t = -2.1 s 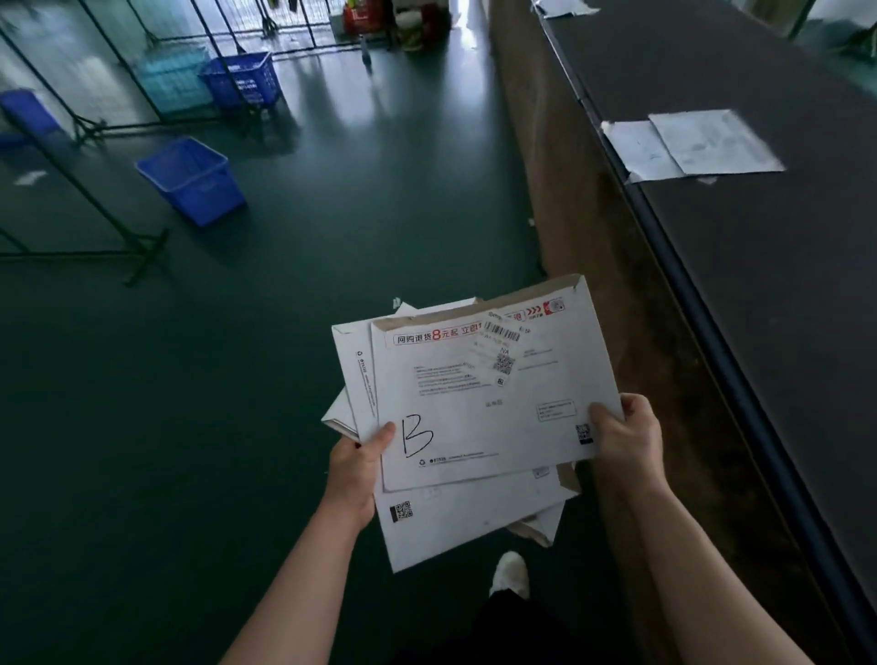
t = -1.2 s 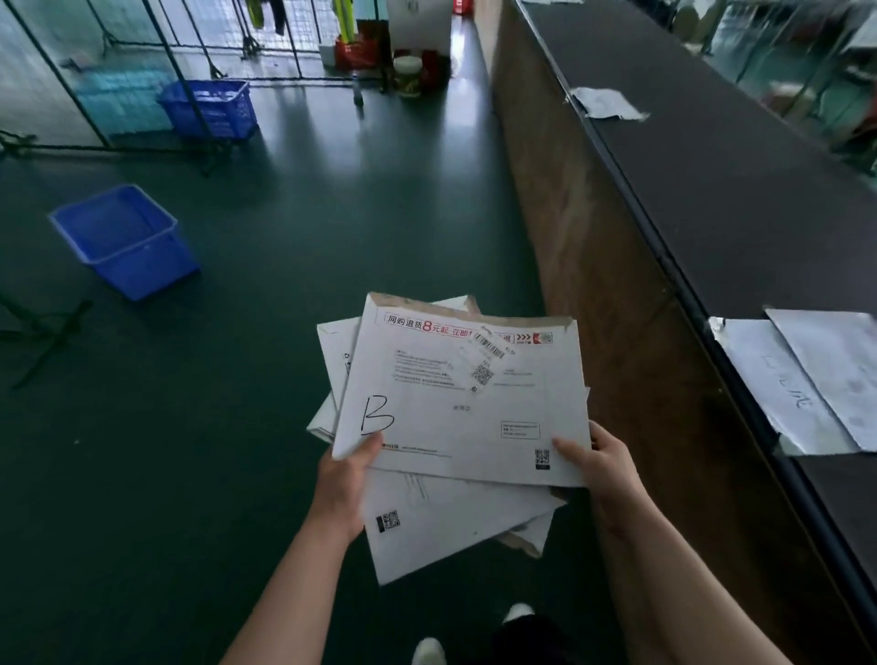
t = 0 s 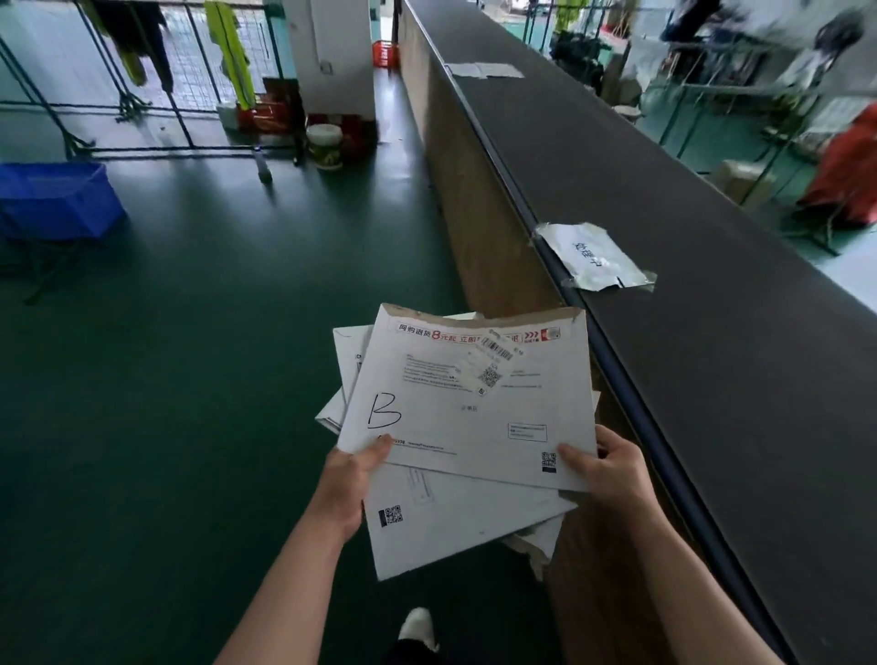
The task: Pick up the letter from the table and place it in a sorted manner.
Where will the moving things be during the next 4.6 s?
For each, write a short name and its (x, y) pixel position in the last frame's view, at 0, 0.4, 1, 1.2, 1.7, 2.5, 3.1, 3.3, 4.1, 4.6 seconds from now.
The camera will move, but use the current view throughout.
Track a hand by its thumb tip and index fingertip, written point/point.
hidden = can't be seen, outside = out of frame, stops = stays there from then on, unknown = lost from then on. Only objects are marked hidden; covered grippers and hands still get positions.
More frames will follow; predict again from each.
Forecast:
white envelope marked B: (473, 398) (531, 305) (632, 217) (648, 221) (632, 247) stops
white envelope marked C: (441, 510) (491, 317) (527, 205) (532, 200) (541, 208) (543, 355) (664, 562) outside hidden hidden
envelope marked A with waybill and phone picture: (540, 537) (554, 376) (584, 250) (587, 252) (576, 269) (543, 501) outside outside outside outside
left hand: (392, 441)/(397, 425) (456, 321)/(455, 311) (483, 234)/(488, 230) (493, 230)/(500, 228) (509, 236)/(517, 239) (532, 378)/(545, 376) (674, 524)/(691, 544) (763, 607)/(784, 629) outside outside
right hand: (559, 443)/(564, 429) (589, 326)/(591, 320) (642, 227)/(648, 222) (647, 227)/(655, 224) (626, 265)/(629, 277) (488, 460)/(499, 479) outside outside unknown

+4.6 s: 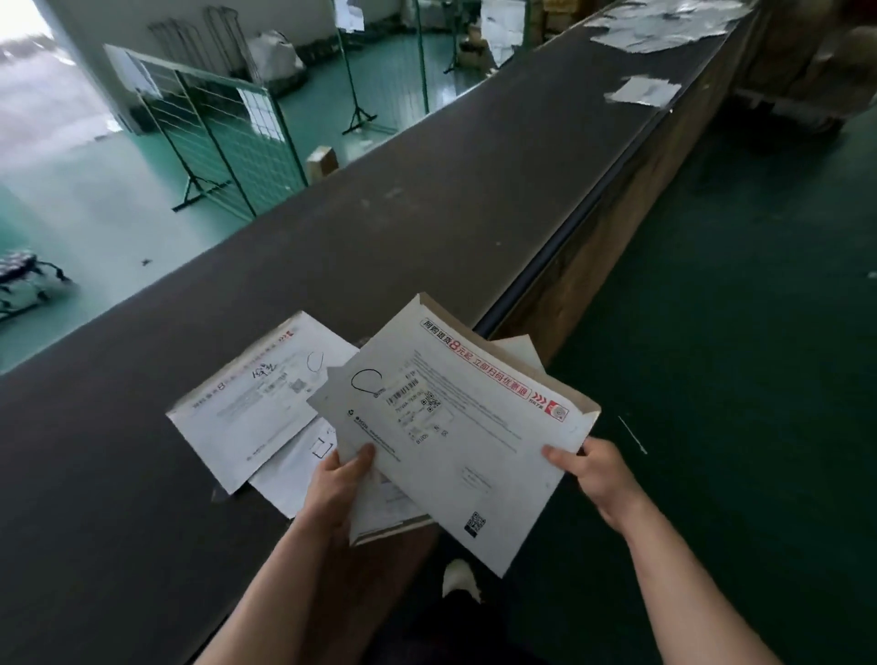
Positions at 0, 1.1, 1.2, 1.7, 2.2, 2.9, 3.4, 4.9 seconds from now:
white envelope marked C: (455, 425) (332, 325) (329, 326) (254, 415) stops
envelope marked A with waybill and phone picture: (384, 510) (369, 483) (364, 497) outside outside hidden hidden hidden
left hand: (374, 450)/(375, 450) (323, 527)/(324, 526) (318, 549)/(320, 546) outside unknown
right hand: (546, 448)/(540, 435) (366, 285)/(377, 281) (352, 310)/(358, 304) outside outside unknown

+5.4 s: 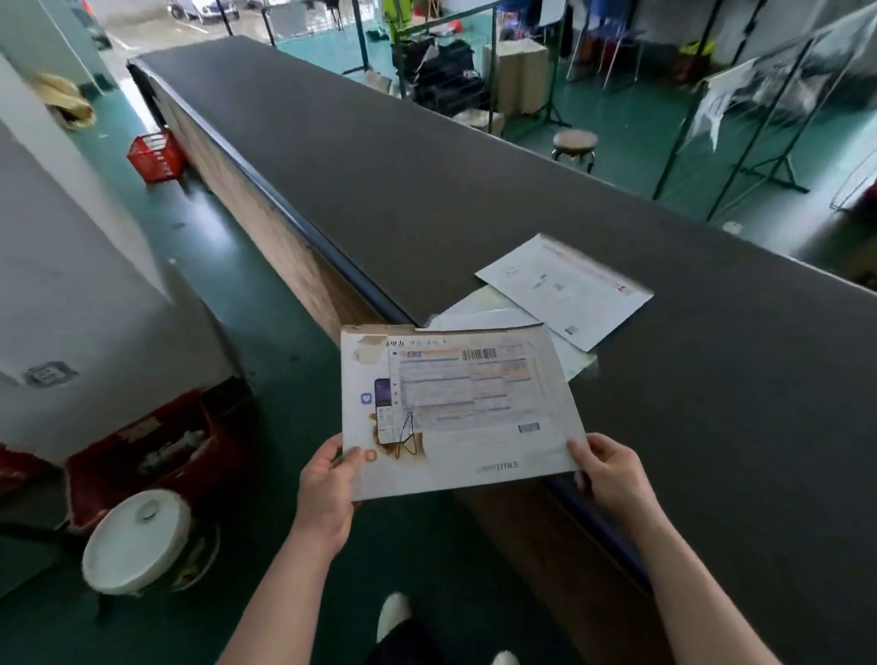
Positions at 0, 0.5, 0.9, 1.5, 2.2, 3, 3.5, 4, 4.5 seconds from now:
envelope marked A with waybill and phone picture: (459, 407) (595, 319) (618, 343) (618, 343) hidden hidden hidden hidden hidden
left hand: (358, 449)/(365, 435) (482, 295)/(486, 295) (495, 307)/(501, 306) outside unknown
right hand: (572, 438)/(561, 444) (645, 360)/(638, 354) (636, 381)/(661, 397) outside unknown

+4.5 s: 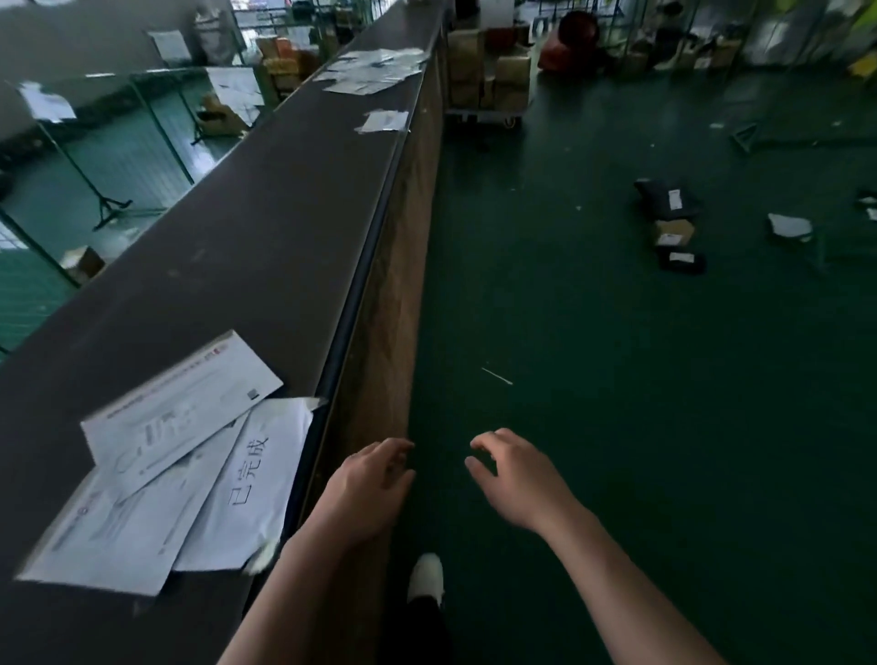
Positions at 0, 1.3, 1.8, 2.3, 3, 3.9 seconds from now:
left hand: (412, 473)/(417, 443) (462, 130)/(462, 129) (454, 82)/(454, 85) (463, 57)/(462, 59) (448, 31)/(448, 33) (432, 39)/(431, 38)
right hand: (467, 454)/(471, 442) (484, 127)/(483, 131) (474, 87)/(472, 90) (476, 63)/(474, 63) (461, 43)/(461, 44) (441, 39)/(440, 42)

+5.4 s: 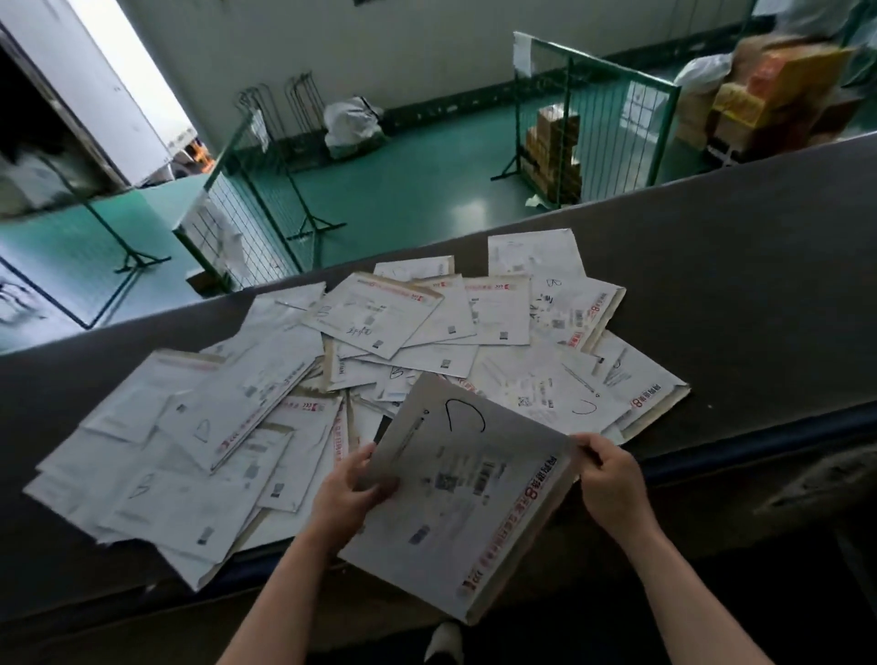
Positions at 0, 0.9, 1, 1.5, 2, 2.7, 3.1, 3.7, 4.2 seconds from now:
second white envelope marked C: (459, 494) (334, 455) (332, 452) (332, 450) (320, 481) (223, 472) (204, 446) (177, 425) (192, 420)
white envelope marked B with extra handwriting: (373, 314) (373, 314) (373, 314) (373, 314) (388, 333) (375, 320) (377, 331) (385, 340) (384, 345)
left hand: (407, 479)/(384, 453) (278, 469)/(285, 469) (278, 467)/(278, 462) (279, 466)/(280, 461) (266, 496)/(267, 491) (188, 505)/(183, 507) (213, 453)/(210, 454) (176, 442)/(166, 452) (170, 445)/(164, 445)
right hand: (575, 454)/(557, 449) (373, 379)/(385, 360) (373, 376)/(382, 354) (390, 397)/(409, 379) (390, 368)/(395, 379) (344, 365)/(336, 367) (337, 380)/(332, 384) (341, 395)/(341, 394) (339, 401)/(339, 397)

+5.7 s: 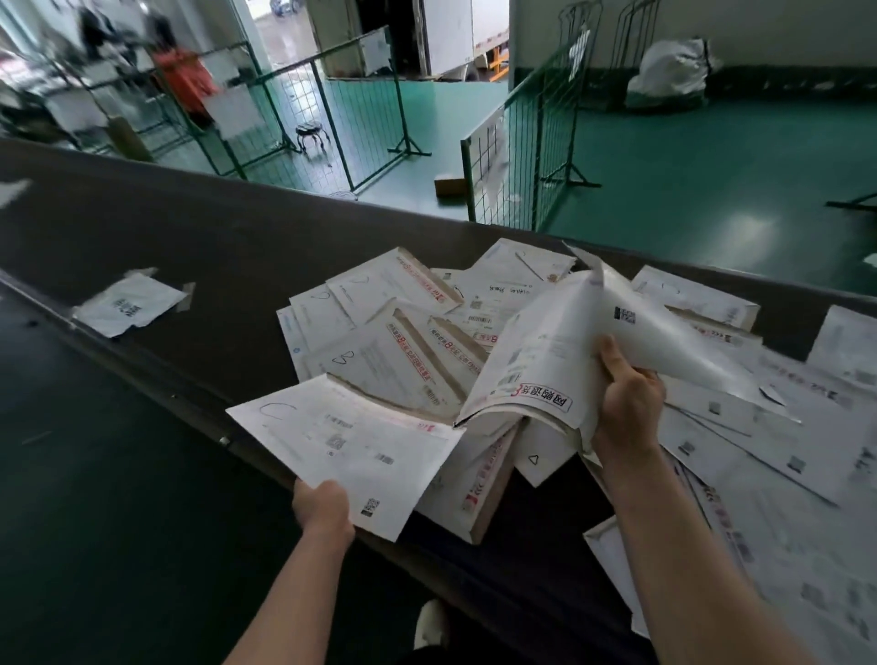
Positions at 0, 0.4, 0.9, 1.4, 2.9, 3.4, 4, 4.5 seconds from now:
second white envelope marked C: (349, 446) (373, 471) (237, 562) outside outside outside (30, 275) (57, 271)
white envelope marked B with extra handwriting: (671, 343) (594, 334) (342, 378) (138, 416) outside outside (53, 311) (65, 310)
white envelope marked D: (537, 359) (424, 371) (240, 462) outside outside (31, 288) (182, 246) (182, 244)
left hand: (336, 489)/(321, 465) (347, 465)/(344, 448) (188, 514)/(180, 493) outside outside outside outside/(1, 277) (20, 268)/(31, 268)
right hand: (602, 340)/(598, 334) (518, 369)/(514, 362) (329, 446)/(327, 441) (113, 475)/(116, 455) outside (30, 280)/(37, 277) (178, 281)/(204, 274) (149, 277)/(169, 274)

